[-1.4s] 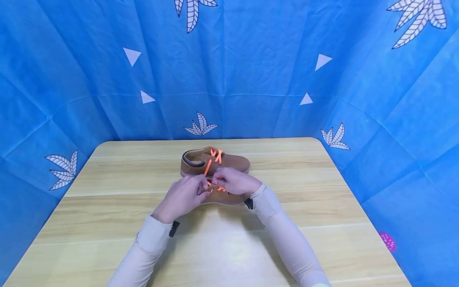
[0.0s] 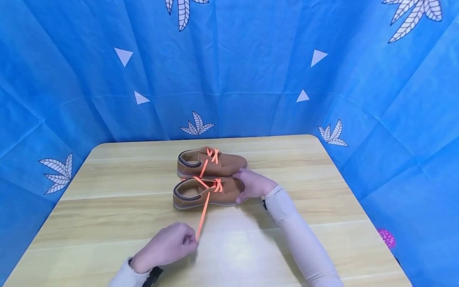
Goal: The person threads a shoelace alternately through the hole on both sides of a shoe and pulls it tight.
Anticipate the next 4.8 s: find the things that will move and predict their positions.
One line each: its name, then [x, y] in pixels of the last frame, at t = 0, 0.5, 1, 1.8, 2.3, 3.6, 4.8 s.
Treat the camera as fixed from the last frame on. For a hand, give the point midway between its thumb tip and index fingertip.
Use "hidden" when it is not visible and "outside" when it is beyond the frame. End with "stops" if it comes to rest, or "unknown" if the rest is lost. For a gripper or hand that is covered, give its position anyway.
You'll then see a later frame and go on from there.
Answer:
left hand: [192, 248] [194, 261] [199, 223] [203, 207] [201, 212] [201, 214] [192, 217]
right hand: [231, 190] [230, 191] [224, 182] [209, 186] [200, 174] [210, 185] [206, 185]

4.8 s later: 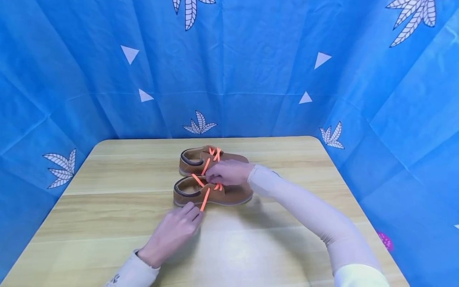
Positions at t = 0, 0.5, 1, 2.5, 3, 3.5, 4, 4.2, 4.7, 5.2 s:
orange shoelace: [210, 189] [211, 186] [211, 186] [210, 179] [215, 181] [214, 184] stops
left hand: [195, 213] [195, 217] [192, 229] [200, 181] [202, 178] [202, 178] [201, 179] [203, 178] [205, 177] [206, 174]
right hand: [208, 183] [229, 188] [230, 190] [196, 137] [210, 170] [211, 181] [210, 182] [210, 182] [210, 178] [211, 183]

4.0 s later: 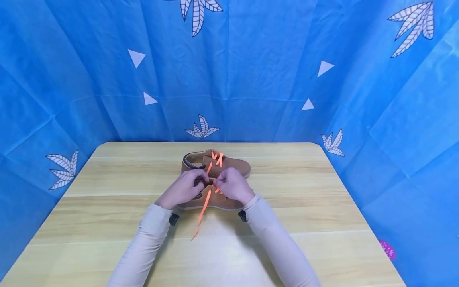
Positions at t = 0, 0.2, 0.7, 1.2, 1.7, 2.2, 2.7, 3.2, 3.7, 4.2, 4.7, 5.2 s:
left hand: [204, 183] [205, 182] [208, 181] [209, 178] [208, 180] [209, 178] [204, 161] [174, 149] [195, 172] [206, 179] [205, 177] [204, 176]
right hand: [213, 186] [212, 187] [213, 183] [214, 187] [214, 182] [228, 188] [228, 195] [228, 195] [228, 195] [228, 194] [215, 192] [216, 192]

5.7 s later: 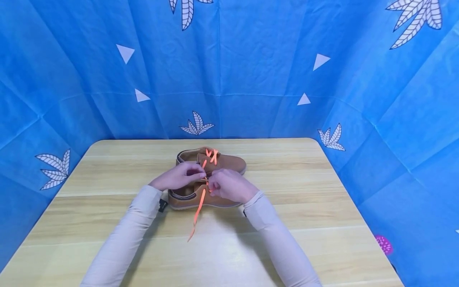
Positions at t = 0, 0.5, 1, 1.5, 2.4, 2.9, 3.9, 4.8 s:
left hand: [202, 178] [201, 176] [199, 176] [197, 174] [178, 178] unknown
right hand: [209, 194] [209, 194] [212, 193] [212, 195] [224, 192] [225, 191] [223, 195] [235, 195]

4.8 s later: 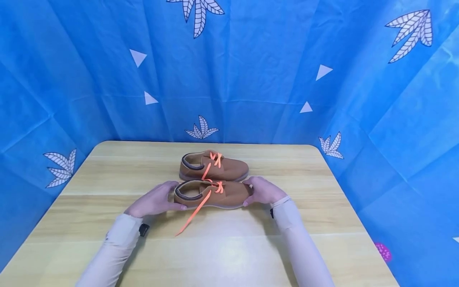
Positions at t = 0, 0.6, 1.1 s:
brown leather shoe: [212, 195] [214, 188] [215, 184]
left hand: [181, 198] [184, 185] [184, 180]
right hand: [238, 198] [239, 189] [240, 183]

